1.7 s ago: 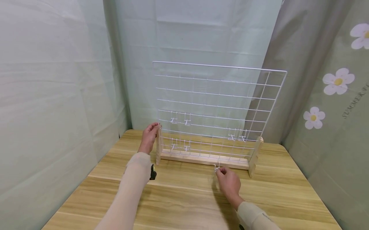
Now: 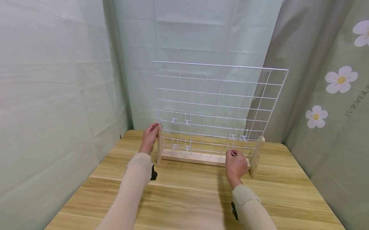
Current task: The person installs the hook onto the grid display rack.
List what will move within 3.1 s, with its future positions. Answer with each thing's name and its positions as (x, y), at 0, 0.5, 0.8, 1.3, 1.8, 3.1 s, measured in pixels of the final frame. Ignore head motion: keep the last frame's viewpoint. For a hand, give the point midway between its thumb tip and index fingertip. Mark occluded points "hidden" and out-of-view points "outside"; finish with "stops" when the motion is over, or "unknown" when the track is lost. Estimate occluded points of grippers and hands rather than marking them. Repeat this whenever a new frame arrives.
right hand: (226, 151) (227, 151) (227, 152) (226, 152) (224, 153) (233, 162)

